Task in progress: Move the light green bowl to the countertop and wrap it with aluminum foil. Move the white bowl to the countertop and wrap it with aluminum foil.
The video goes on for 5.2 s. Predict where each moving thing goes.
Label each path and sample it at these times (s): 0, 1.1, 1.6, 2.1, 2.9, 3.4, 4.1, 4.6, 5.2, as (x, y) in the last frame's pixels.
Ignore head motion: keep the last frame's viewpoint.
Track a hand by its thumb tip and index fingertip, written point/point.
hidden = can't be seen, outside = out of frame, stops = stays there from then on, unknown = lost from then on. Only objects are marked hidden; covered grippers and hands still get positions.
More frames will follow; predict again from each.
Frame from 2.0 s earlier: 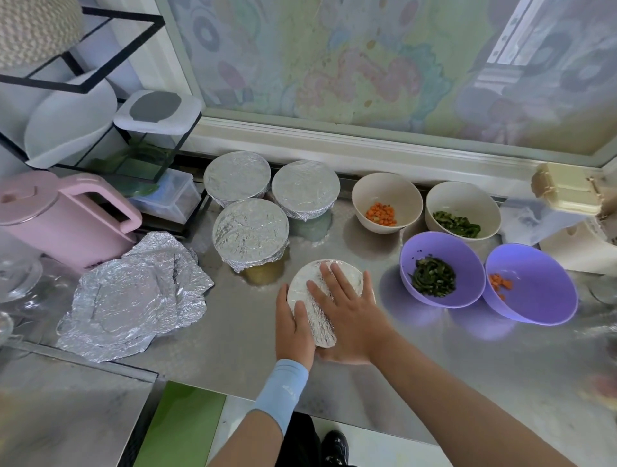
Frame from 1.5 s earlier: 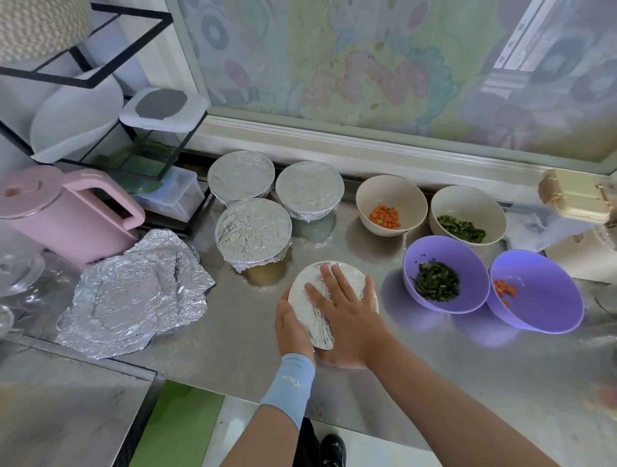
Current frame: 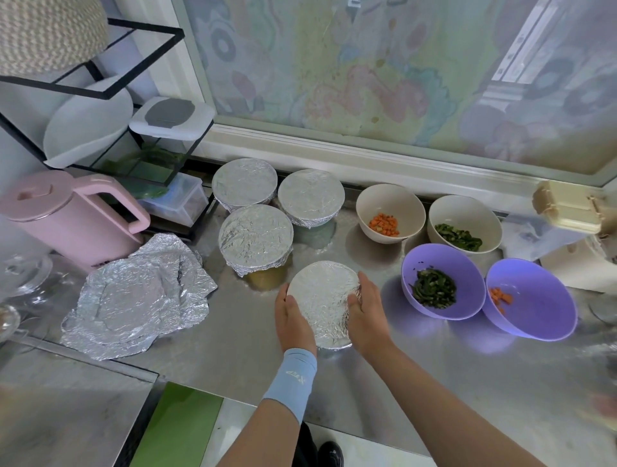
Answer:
foil-covered light green bowl: (325, 303) (329, 305) (328, 303) (326, 303) (334, 292) (335, 291) (335, 289) (335, 258) (340, 255)
left hand: (289, 298)/(291, 282) (310, 262)/(325, 262) (297, 281)/(298, 263) (295, 299)/(289, 274) (293, 295)/(307, 290) (311, 289)/(298, 259) (298, 304)/(308, 302) (297, 268)/(303, 275) (367, 193)/(363, 189)
right hand: (353, 295)/(360, 273) (351, 269)/(338, 267) (364, 284)/(364, 267) (357, 298)/(364, 278) (373, 298)/(371, 280) (356, 299)/(373, 270) (373, 305)/(368, 295) (363, 283)/(361, 274) (414, 210)/(416, 194)

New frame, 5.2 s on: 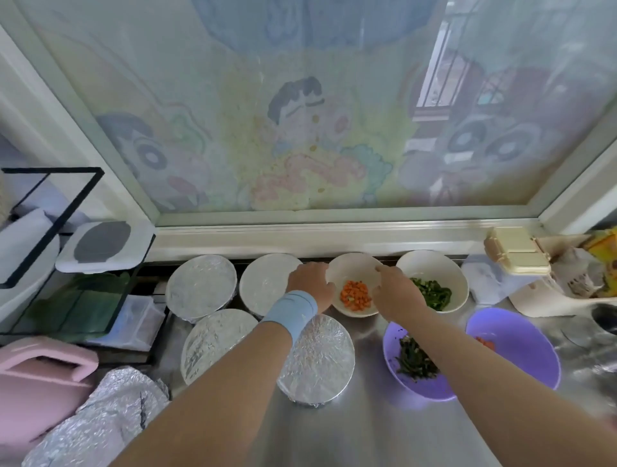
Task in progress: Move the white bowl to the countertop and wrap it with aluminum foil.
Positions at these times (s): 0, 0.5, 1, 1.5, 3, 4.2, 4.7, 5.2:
foil-covered light green bowl: (316, 359) (316, 359) (316, 359) (316, 359) (318, 350) (346, 287) stops
white bowl with diced carrots: (356, 284) (354, 293) (355, 289) (315, 424) outside outside outside outside
left hand: (330, 281)/(326, 273) (338, 271)/(334, 254) (338, 263)/(330, 244) (284, 390)/(274, 414) (289, 375)/(292, 368) (330, 309)/(329, 295) (321, 323)/(323, 320) (283, 444)/(284, 447)
right hand: (380, 286)/(378, 265) (384, 272)/(379, 264) (393, 265)/(388, 265) (357, 397)/(333, 391) (318, 375)/(336, 316) (345, 321)/(354, 278) (330, 338)/(325, 309) (325, 430)/(305, 425)

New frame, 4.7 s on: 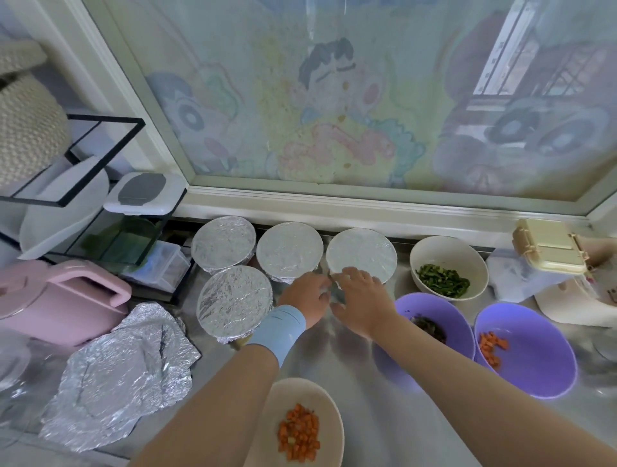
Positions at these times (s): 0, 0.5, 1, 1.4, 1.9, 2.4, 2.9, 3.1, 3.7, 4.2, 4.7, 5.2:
white bowl with diced carrots: (298, 428) (303, 423) (309, 364) (310, 371) stops
aluminum foil sheet: (110, 382) (110, 382) (110, 382) (110, 382) (112, 375) (91, 384) (210, 369) (281, 371) (316, 366) (315, 371) (310, 374) (308, 375)
left hand: (325, 288)/(328, 286) (274, 387)/(275, 390) (286, 339)/(284, 329) (207, 325)/(216, 321) (100, 399)/(107, 368) (58, 350)/(59, 329) (175, 324)/(184, 311) (236, 331)/(243, 313) (298, 360)/(280, 325) (287, 363)/(272, 335) (297, 342)/(286, 317) (270, 341)/(272, 321)
right hand: (332, 303)/(332, 277) (315, 384)/(298, 377) (327, 335)/(319, 320) (223, 319)/(219, 314) (137, 370)/(154, 348) (117, 361)/(125, 363) (236, 327)/(242, 339) (309, 326)/(318, 342) (349, 327)/(347, 341) (348, 332)/(347, 335) (322, 335)/(319, 319) (329, 339)/(330, 319)

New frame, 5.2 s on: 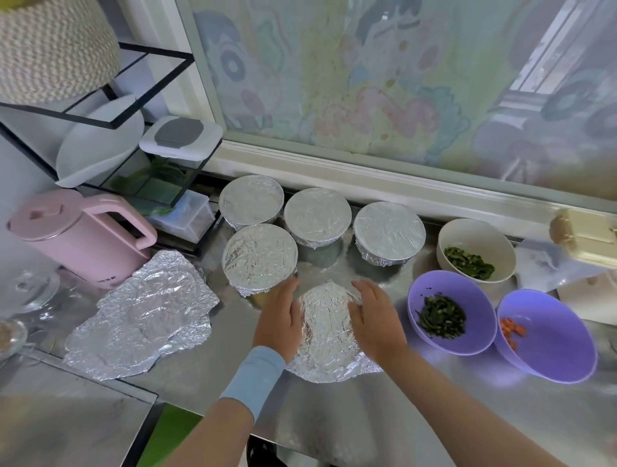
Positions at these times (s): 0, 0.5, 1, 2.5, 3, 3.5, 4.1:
aluminum foil sheet: (330, 333) (330, 336) (331, 335) (350, 255) (337, 335) (334, 344) (337, 343)
left hand: (296, 296)/(299, 278) (330, 356)/(314, 298) (324, 377)/(315, 311) (330, 262)/(320, 224) (280, 277)/(281, 271) (306, 319)/(299, 288) (283, 294)/(286, 309)
right hand: (353, 302)/(354, 285) (335, 342)/(348, 297) (336, 375)/(335, 323) (374, 244)/(363, 237) (360, 290)/(373, 310) (353, 293)/(360, 313) (360, 286)/(356, 271)

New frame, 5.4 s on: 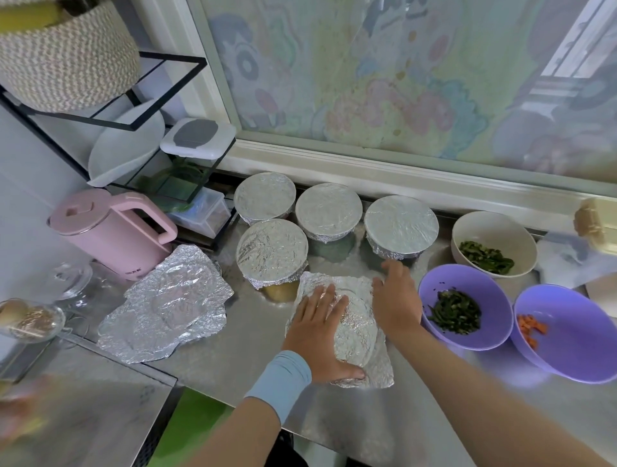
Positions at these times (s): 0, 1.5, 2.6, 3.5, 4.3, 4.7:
left hand: (361, 371)/(344, 294) (342, 359)/(331, 285) (327, 288)/(327, 265) (329, 284)/(327, 289) (326, 286)/(332, 280) (340, 290)/(343, 281)
right hand: (381, 280)/(383, 271) (337, 352)/(347, 290) (352, 296)/(355, 274) (354, 287)/(347, 285) (354, 291)/(352, 282) (369, 297)/(359, 290)

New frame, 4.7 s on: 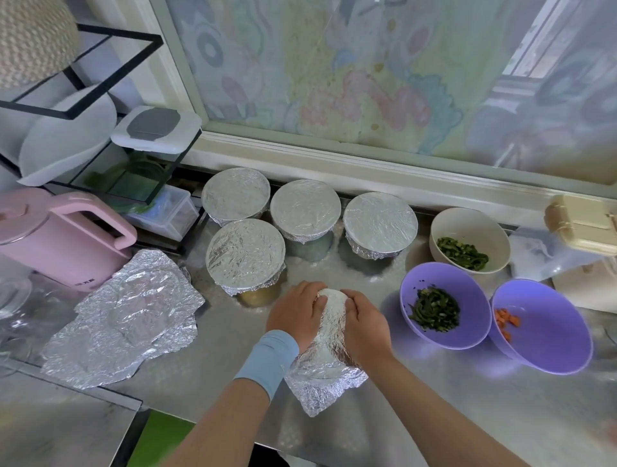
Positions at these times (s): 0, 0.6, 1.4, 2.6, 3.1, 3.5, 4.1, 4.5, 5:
white bowl with diced carrots: (326, 337) (326, 350) (333, 362) (343, 373) (334, 374) (335, 376) (332, 378) (335, 380) (337, 380)
aluminum foil sheet: (325, 348) (325, 357) (333, 368) (344, 372) (339, 375) (335, 376) (332, 377) (335, 379) (337, 380)
left hand: (321, 294)/(324, 284) (307, 318)/(314, 287) (337, 327)/(342, 305) (348, 378)/(336, 333) (376, 419)/(360, 342) (385, 418)/(371, 335) (322, 356)/(315, 317) (315, 330)/(316, 307) (320, 324)/(328, 326)
right hand: (351, 300)/(341, 293) (343, 323)/(344, 303) (351, 338)/(349, 315) (361, 353)/(362, 327) (372, 348)/(369, 324) (369, 351)/(356, 340) (339, 365)/(351, 323) (350, 348)/(349, 316) (348, 323)/(344, 330)

